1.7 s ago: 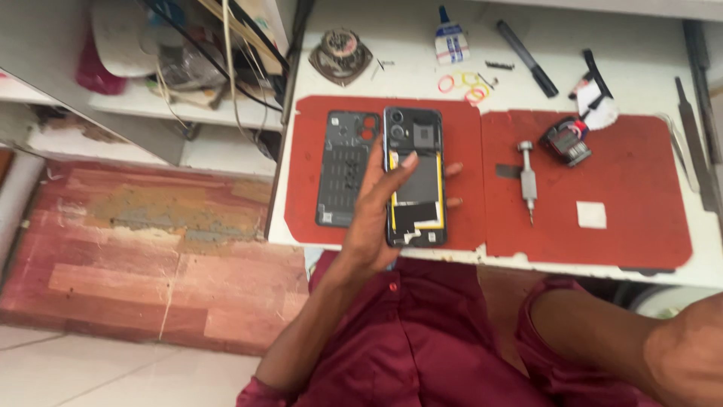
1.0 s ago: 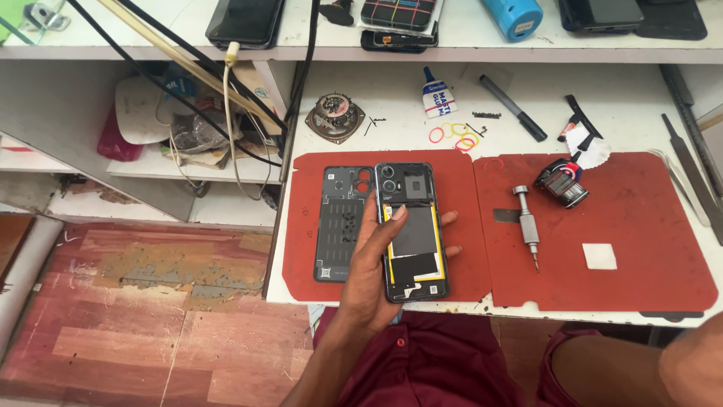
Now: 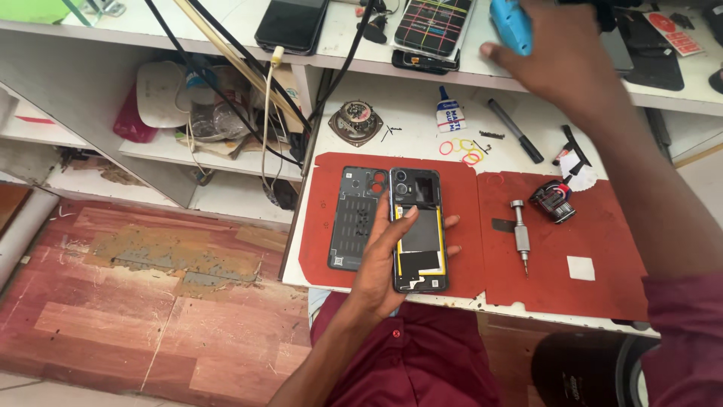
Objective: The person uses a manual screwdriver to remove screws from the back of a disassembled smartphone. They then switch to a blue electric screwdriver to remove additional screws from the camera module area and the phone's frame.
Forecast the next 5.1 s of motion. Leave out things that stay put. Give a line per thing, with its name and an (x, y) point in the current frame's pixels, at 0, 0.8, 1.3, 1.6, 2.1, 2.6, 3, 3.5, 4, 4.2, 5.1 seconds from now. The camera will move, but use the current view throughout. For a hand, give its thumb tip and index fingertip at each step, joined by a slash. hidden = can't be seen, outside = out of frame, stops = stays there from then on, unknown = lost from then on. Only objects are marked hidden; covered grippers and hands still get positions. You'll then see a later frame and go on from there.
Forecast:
opened smartphone with exposed battery: (419, 231) (419, 211) (402, 200) (393, 198) (389, 204) stops
blue electric screwdriver: (511, 25) (448, 338) (437, 373) (441, 381) (424, 369) (424, 366) (425, 365) (422, 357) (426, 362) (423, 359) (419, 353)
left hand: (410, 211)/(404, 179) (372, 177)/(403, 137) (352, 171)/(389, 136) (344, 173)/(409, 166) (339, 181)/(382, 148) (337, 181)/(363, 144) (344, 179)/(381, 149) (345, 180)/(374, 146) (348, 178)/(409, 162) (347, 177)/(410, 163) (346, 178)/(375, 144)
right hand: (493, 49)/(518, 10) (464, 325)/(435, 297) (432, 357)/(399, 334) (434, 360)/(403, 348) (421, 349)/(395, 349) (419, 347)/(394, 344) (421, 345)/(395, 341) (418, 339)/(392, 334) (422, 346)/(395, 339) (419, 343)/(393, 335) (415, 336)/(387, 325)

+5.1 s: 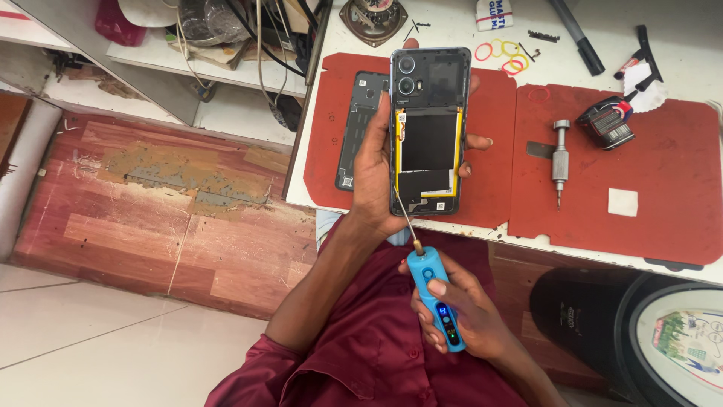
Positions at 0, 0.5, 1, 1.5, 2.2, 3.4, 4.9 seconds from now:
opened smartphone with exposed battery: (428, 133) (430, 136) (437, 140) (444, 146) (436, 142) stops
blue electric screwdriver: (435, 296) (431, 288) (445, 298) (454, 288) (435, 285) (436, 291) (432, 293)
left hand: (378, 95)/(416, 57) (379, 97)/(435, 66) (389, 96)/(447, 71) (404, 101)/(475, 96) (391, 98)/(446, 73) (377, 104)/(412, 61) (385, 112)/(410, 65)
right hand: (432, 279)/(403, 266) (429, 273)/(402, 259) (439, 283)/(411, 264) (447, 275)/(423, 256) (431, 271)/(407, 255) (427, 283)/(403, 262) (425, 283)/(404, 263)

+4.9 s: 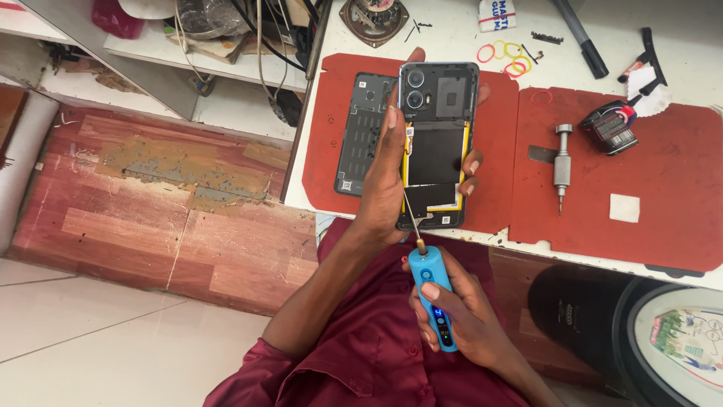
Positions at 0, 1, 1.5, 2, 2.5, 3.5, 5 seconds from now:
opened smartphone with exposed battery: (436, 147) (436, 147) (436, 148) (435, 148) (439, 149) (473, 209) (421, 157)
blue electric screwdriver: (433, 295) (426, 284) (425, 282) (428, 282) (435, 278) (617, 175) (501, 289)
left hand: (388, 111)/(414, 62) (384, 116)/(412, 65) (378, 111)/(413, 64) (380, 115)/(414, 65) (382, 115)/(421, 66) (446, 132)/(493, 102) (460, 190)/(456, 146)
right hand: (426, 285)/(404, 264) (419, 273)/(401, 254) (419, 270)/(400, 254) (422, 269)/(400, 255) (432, 262)/(405, 256) (561, 168)/(606, 140) (479, 280)/(465, 250)

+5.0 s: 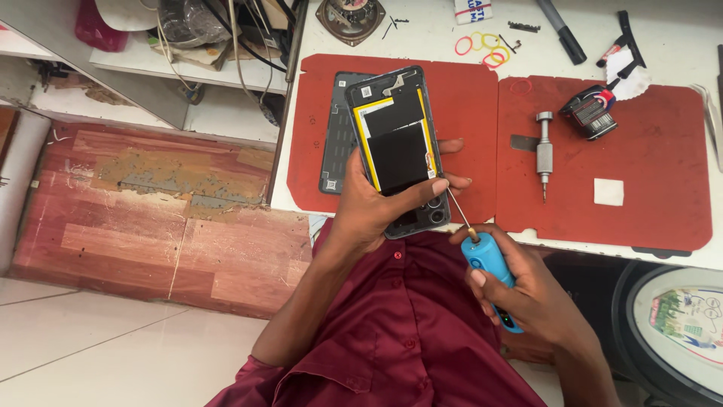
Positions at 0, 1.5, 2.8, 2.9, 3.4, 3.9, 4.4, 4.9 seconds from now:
blue electric screwdriver: (491, 279) (479, 270) (479, 273) (479, 274) (478, 271) (477, 266) (474, 286) (475, 287)
left hand: (440, 183)/(434, 140) (444, 185)/(441, 152) (441, 183)/(439, 149) (441, 183)/(439, 149) (443, 186)/(441, 148) (444, 186)/(444, 152) (415, 156)/(421, 129) (424, 159)/(422, 136)
right hand: (468, 271)/(454, 242) (459, 259)/(450, 235) (459, 262)/(449, 238) (458, 262)/(448, 238) (459, 261)/(451, 235) (462, 256)/(454, 225) (454, 273)/(440, 240) (456, 273)/(440, 247)

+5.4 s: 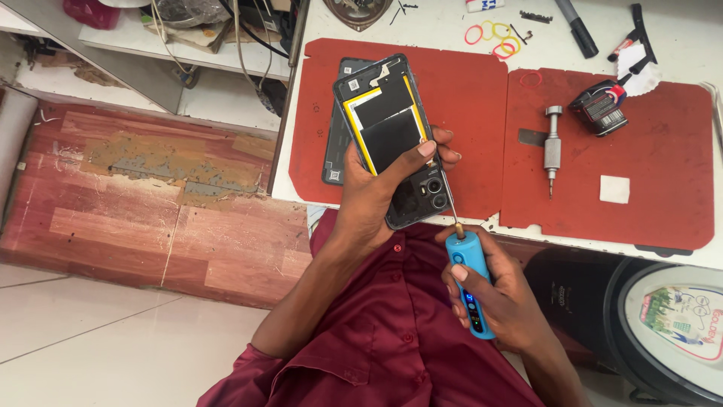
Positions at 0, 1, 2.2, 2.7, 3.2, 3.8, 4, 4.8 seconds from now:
opened smartphone with exposed battery: (392, 141) (391, 143) (348, 140) (332, 148) (341, 165) (340, 167) (343, 168) (345, 174)
blue electric screwdriver: (470, 282) (470, 280) (467, 288) (468, 269) (450, 274) (443, 269) (441, 265) (440, 263)
left hand: (427, 146)/(426, 124) (424, 148)/(424, 124) (377, 137)/(368, 92) (384, 141)/(362, 78) (433, 165)/(398, 109) (432, 163)/(417, 112) (435, 160)/(415, 119) (434, 162)/(419, 115)
right hand: (453, 266)/(440, 241) (449, 264)/(437, 240) (446, 278)/(437, 252) (446, 258)/(439, 225) (431, 259)/(420, 230) (427, 252)/(418, 229) (426, 248)/(416, 226) (426, 245)/(415, 220)

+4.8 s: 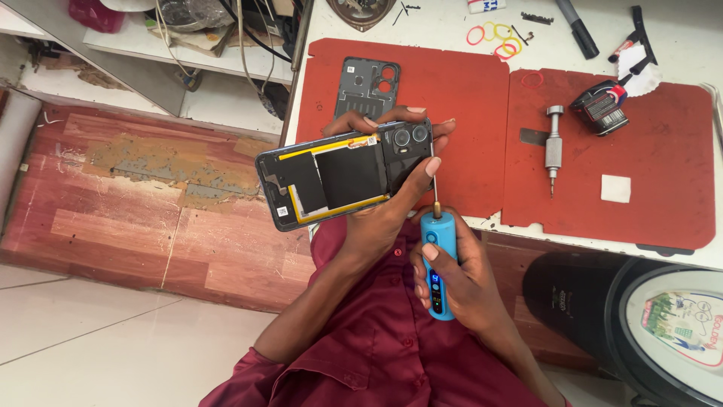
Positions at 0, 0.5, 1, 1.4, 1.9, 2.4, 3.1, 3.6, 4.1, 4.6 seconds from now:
blue electric screwdriver: (441, 263) (442, 271) (442, 275) (442, 272) (441, 272) (441, 276) stops
left hand: (434, 162)/(419, 116) (432, 158)/(409, 117) (432, 163)/(411, 113) (433, 165)/(415, 115) (434, 169)/(416, 115) (430, 168)/(400, 119) (429, 168)/(388, 116) (413, 169)/(407, 124) (413, 173)/(411, 128) (412, 173)/(410, 129)
right hand: (426, 246)/(415, 220) (427, 255)/(419, 233) stops

